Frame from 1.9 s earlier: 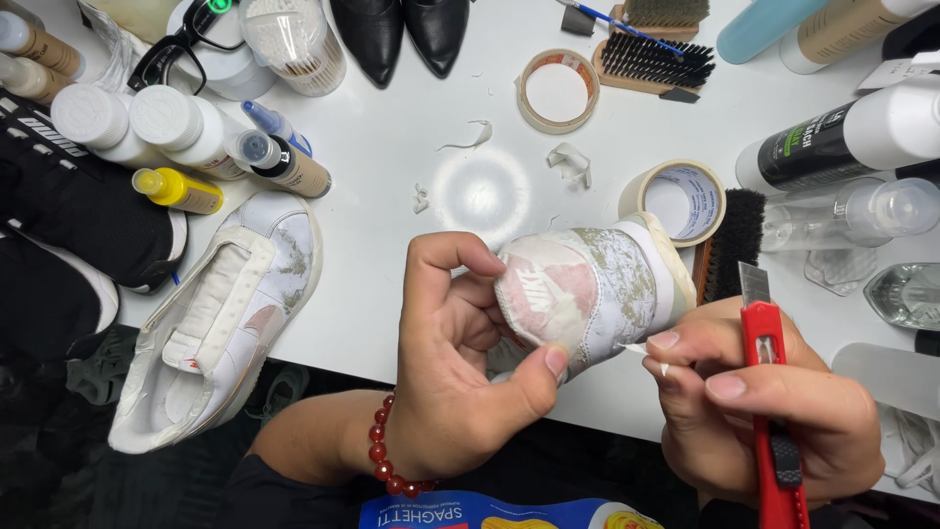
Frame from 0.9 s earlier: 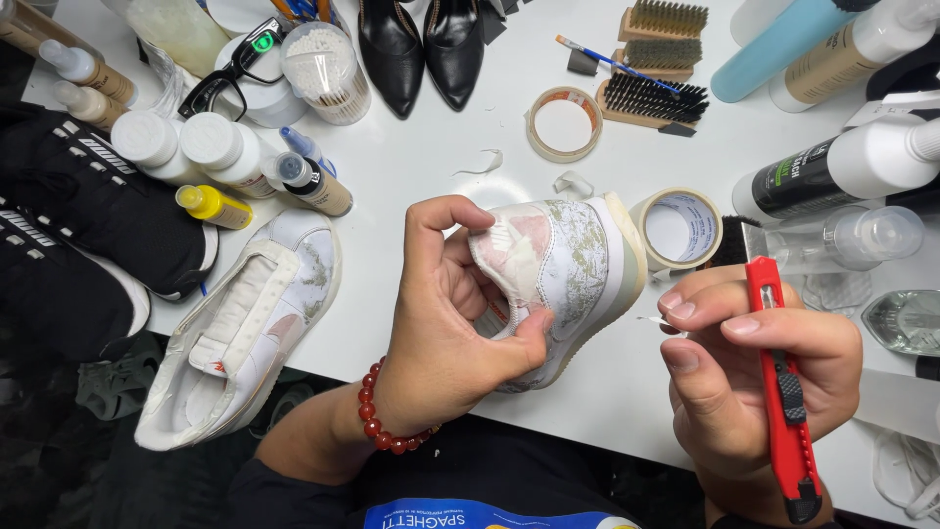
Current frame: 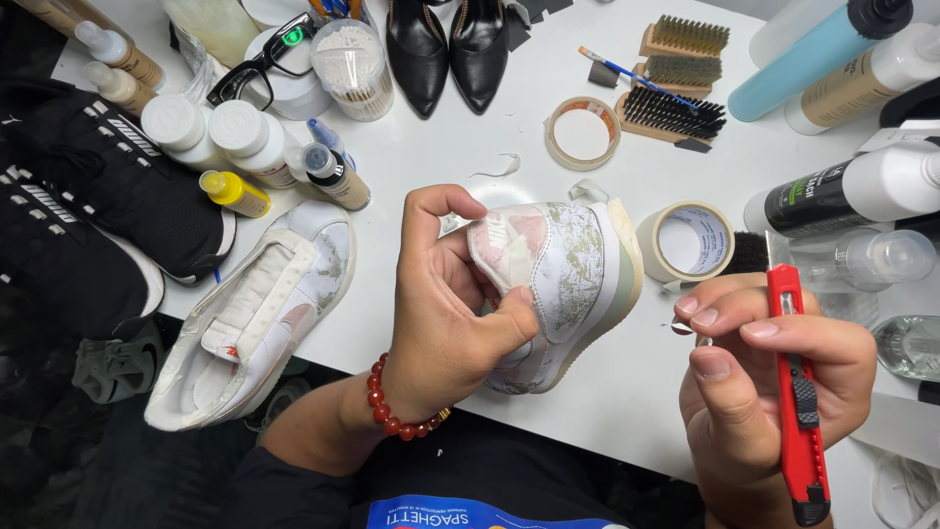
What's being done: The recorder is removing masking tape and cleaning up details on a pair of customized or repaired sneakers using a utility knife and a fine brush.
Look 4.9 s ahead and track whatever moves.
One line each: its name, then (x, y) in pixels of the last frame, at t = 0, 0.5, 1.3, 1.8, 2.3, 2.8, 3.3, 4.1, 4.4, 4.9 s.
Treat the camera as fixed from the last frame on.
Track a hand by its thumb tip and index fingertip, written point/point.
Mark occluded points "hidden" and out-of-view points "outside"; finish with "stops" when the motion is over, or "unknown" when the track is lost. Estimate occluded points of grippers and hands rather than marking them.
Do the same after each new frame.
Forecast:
white and pink Nike sneaker with taped heel: (552, 288) (547, 285) (478, 264) (505, 278) (540, 302) (559, 330) (554, 307) (531, 362) (519, 334) (515, 304)
red utility knife: (795, 382) (792, 377) (734, 279) (637, 245) (704, 316) (687, 350) (680, 360) (790, 410) (671, 337) (668, 346)
small sliver of masking tape: (687, 331) (684, 323) (629, 255) hidden hidden hidden hidden hidden hidden hidden
left hand: (529, 295)/(482, 202) (538, 308)/(492, 206) (434, 256)/(392, 205) (451, 274)/(429, 220) (499, 323)/(465, 261) (521, 365)/(478, 304) (516, 371)/(501, 270) (485, 320)/(507, 284) (497, 219)/(536, 203) (430, 264)/(526, 204)
right hand: (705, 349)/(758, 344) (694, 339)/(753, 338) (639, 269)/(674, 242) (597, 230)/(612, 217) (628, 349)/(668, 271) (573, 407)/(665, 318) (572, 389)/(661, 343) (764, 406)/(750, 325) (597, 343)/(619, 312) (617, 331)/(636, 304)

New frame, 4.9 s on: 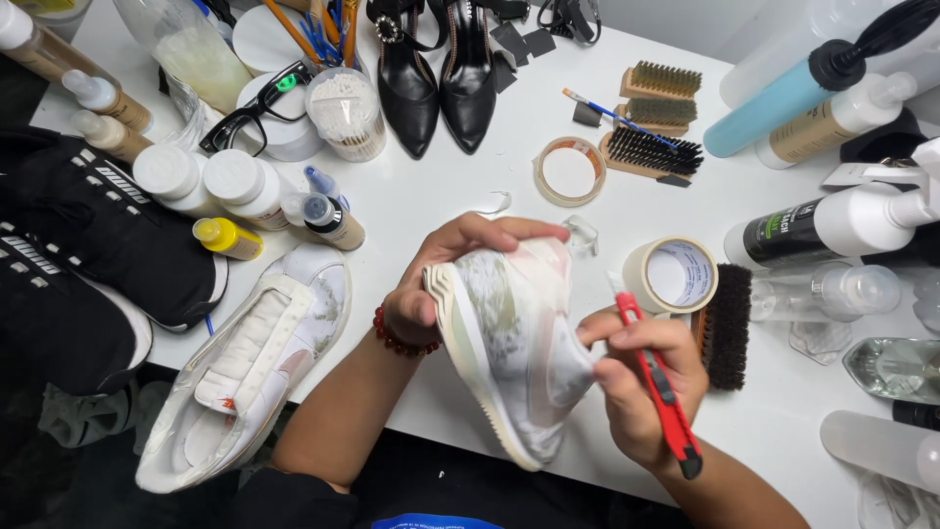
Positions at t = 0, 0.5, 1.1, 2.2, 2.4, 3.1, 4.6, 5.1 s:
white and pink Nike sneaker with taped heel: (507, 345) (522, 369) (530, 378) (533, 393) (537, 407) (543, 436) (524, 422) (525, 422)
red utility knife: (656, 379) (717, 416) (732, 404) (701, 416) (702, 440) (703, 484) (703, 503) (693, 506)
left hand: (423, 315)/(513, 249) (453, 371)/(547, 316) (462, 437)/(550, 332) (479, 490)/(554, 354) (501, 520)/(554, 375) (559, 489)/(559, 436) (549, 468)/(537, 428) (546, 467)/(536, 426)
right hand: (607, 366)/(624, 338) (634, 377)/(657, 360) (628, 374)/(631, 355) (622, 393)/(638, 371) (632, 419)/(661, 382) (575, 485)/(643, 428) (610, 469)/(649, 451) (599, 466)/(648, 455)

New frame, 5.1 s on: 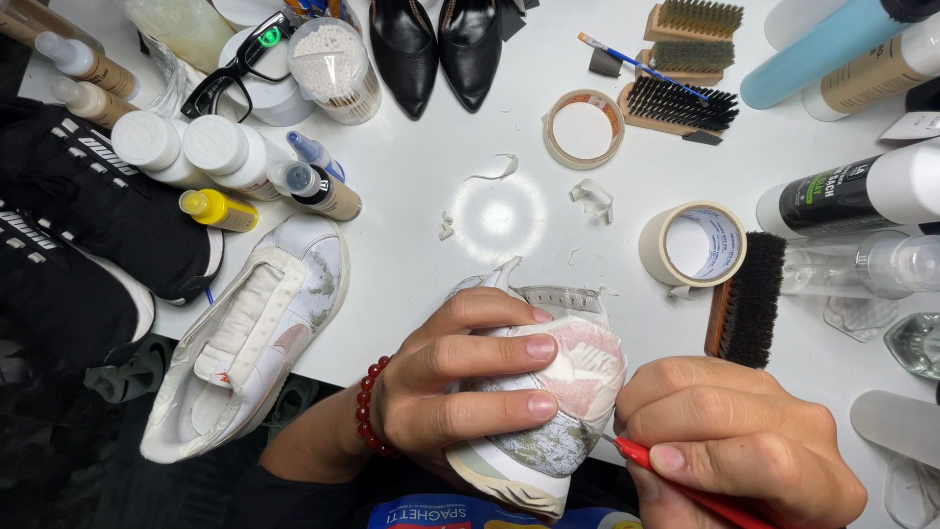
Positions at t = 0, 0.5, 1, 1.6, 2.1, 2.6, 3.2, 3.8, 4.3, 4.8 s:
white and pink Nike sneaker with taped heel: (536, 397) (529, 393) (525, 391) (522, 391) (518, 393) (515, 391) (513, 390) (510, 387) (504, 385) (497, 397)
red utility knife: (712, 495) (691, 497) (660, 486) (656, 486) (657, 484) (671, 479) (686, 479) (710, 475) (726, 470) (753, 459)
left hand: (557, 442)/(548, 404) (551, 446)/(540, 400) (537, 442)/(527, 402) (535, 439)/(524, 402) (530, 443)/(521, 403) (522, 441)/(512, 402) (520, 443)/(510, 404) (519, 437)/(505, 399) (520, 432)/(499, 395) (503, 432)/(486, 372)
right hand: (612, 445)/(668, 442) (599, 447)/(647, 443) (594, 481)/(634, 452) (599, 476)/(641, 453) (606, 482)/(642, 453) (609, 475)/(646, 446) (607, 472)/(655, 448) (612, 458)/(649, 439) (610, 450)/(651, 434) (640, 429)/(662, 411)

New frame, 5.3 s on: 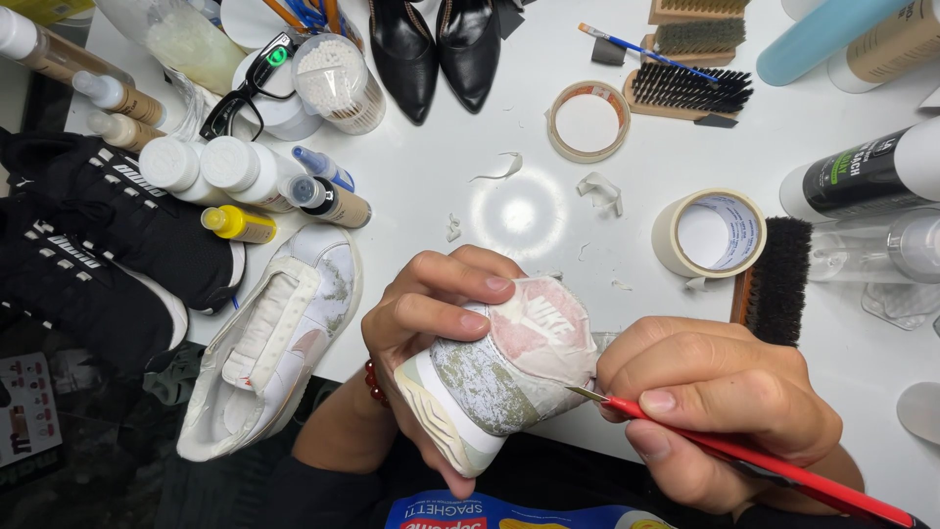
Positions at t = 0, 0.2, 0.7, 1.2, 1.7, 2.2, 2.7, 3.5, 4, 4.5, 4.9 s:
white and pink Nike sneaker with taped heel: (499, 370) (500, 369) (497, 364) (498, 368) (495, 363) (496, 363) (497, 332) (497, 338) stops
red utility knife: (752, 456) (742, 453) (711, 446) (689, 447) (682, 450) (677, 453) (722, 422) (680, 439) (664, 442) (675, 440) (661, 440)
left hand: (470, 498)/(482, 329) (467, 492)/(483, 326) (467, 487)/(481, 324) (470, 489)/(485, 328) (469, 483)/(484, 322) (469, 484)/(480, 323) (454, 466)/(470, 301) (471, 465)/(478, 309) (468, 470)/(476, 313) stops
right hand: (635, 424)/(650, 396) (621, 414)/(640, 393) (607, 399)/(623, 388) (585, 409)/(606, 381) (586, 406)/(609, 386) (588, 424)/(612, 390) (641, 380)/(646, 346) (588, 384)/(609, 371) (581, 401)/(613, 384) (590, 397)/(613, 373) (580, 398)/(609, 381)

